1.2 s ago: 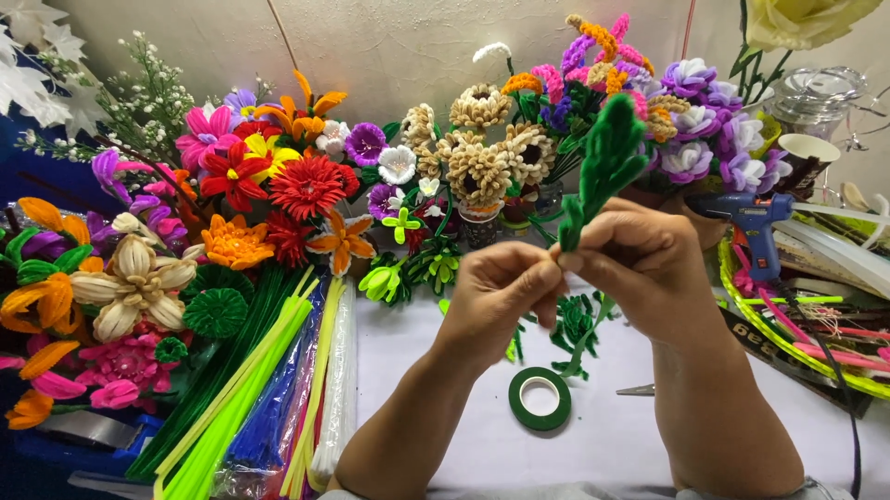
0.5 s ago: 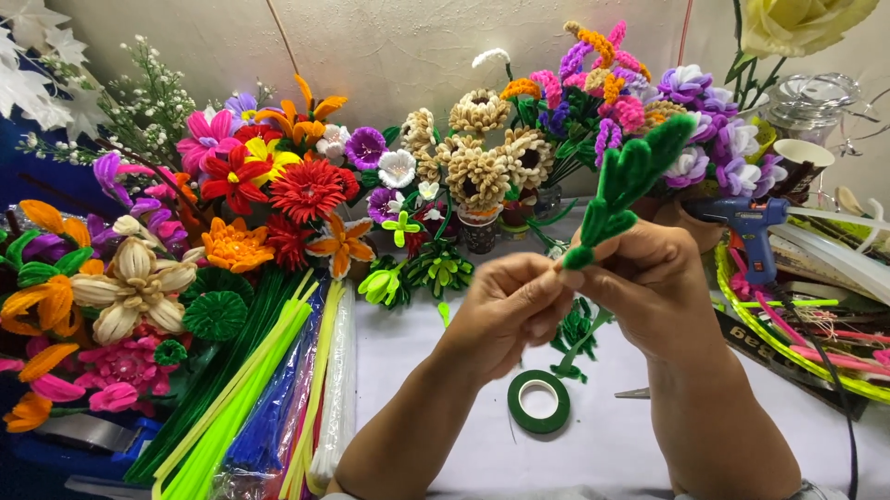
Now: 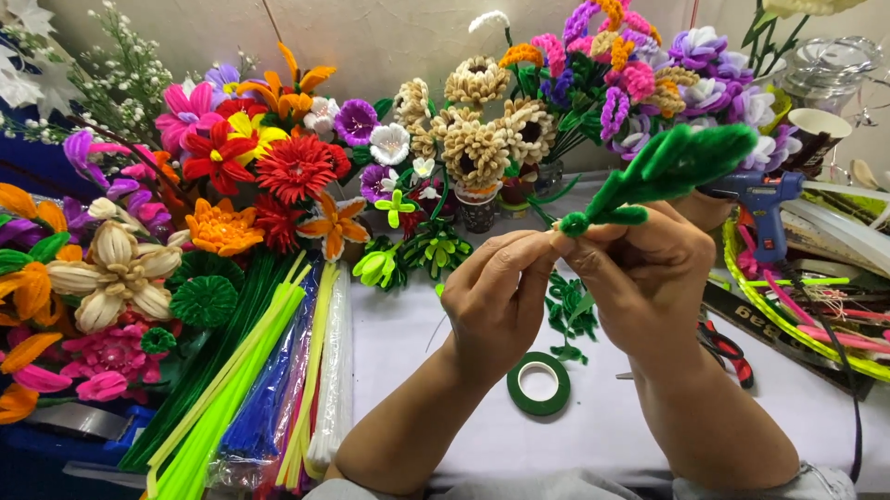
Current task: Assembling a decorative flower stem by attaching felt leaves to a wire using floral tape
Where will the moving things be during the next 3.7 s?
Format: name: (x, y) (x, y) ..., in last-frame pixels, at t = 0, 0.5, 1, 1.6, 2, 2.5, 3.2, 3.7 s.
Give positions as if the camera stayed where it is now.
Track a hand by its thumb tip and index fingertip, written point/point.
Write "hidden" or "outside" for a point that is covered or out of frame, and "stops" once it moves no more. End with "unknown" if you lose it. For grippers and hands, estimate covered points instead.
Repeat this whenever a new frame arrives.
green leafy pipe-cleaner stem: (651, 176) (608, 148) (530, 133) (528, 128) (575, 151) (593, 146) (597, 144) (604, 149)
small green fuzzy leaf: hidden hidden hidden (552, 214) (563, 192) (577, 186) (585, 185) (591, 191)
left hand: (555, 237)/(560, 239) (519, 234)/(524, 237) (493, 233)/(498, 232) (493, 228)/(501, 223) (513, 238)/(520, 234) (531, 239)/(536, 236) (549, 249)/(551, 245) (548, 249)/(550, 252)
right hand: (560, 238)/(577, 239) (552, 253)/(556, 231) (510, 274)/(514, 265) (559, 216)/(558, 182) (544, 219)/(539, 208) (564, 221)/(567, 213) (576, 211)/(582, 203) (574, 217)/(581, 214)

